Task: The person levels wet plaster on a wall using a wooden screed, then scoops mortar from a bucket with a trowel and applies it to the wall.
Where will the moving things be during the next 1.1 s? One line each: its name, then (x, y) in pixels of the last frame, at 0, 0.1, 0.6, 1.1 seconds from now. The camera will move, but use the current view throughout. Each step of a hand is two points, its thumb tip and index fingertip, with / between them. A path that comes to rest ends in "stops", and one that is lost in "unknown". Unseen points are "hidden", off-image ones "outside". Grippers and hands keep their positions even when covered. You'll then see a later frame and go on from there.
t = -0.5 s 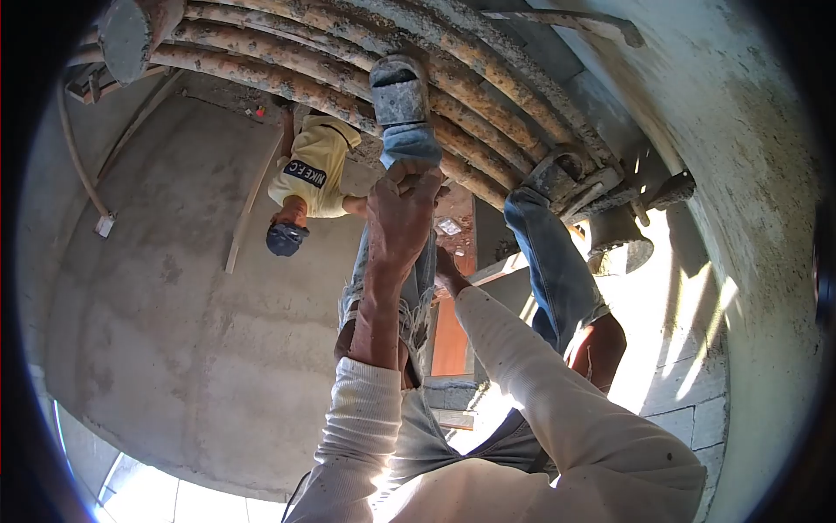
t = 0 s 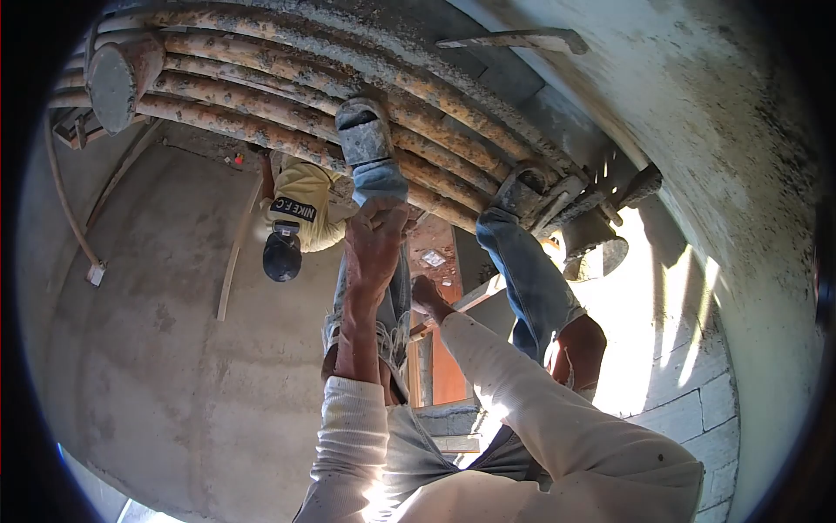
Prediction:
left hand: (403, 206)/(403, 208) (403, 218)/(403, 218) (531, 436)/(521, 402) outside/(413, 515)
right hand: (407, 285)/(408, 289) (422, 291)/(426, 296) (598, 389)/(613, 370) (699, 446)/(699, 434)

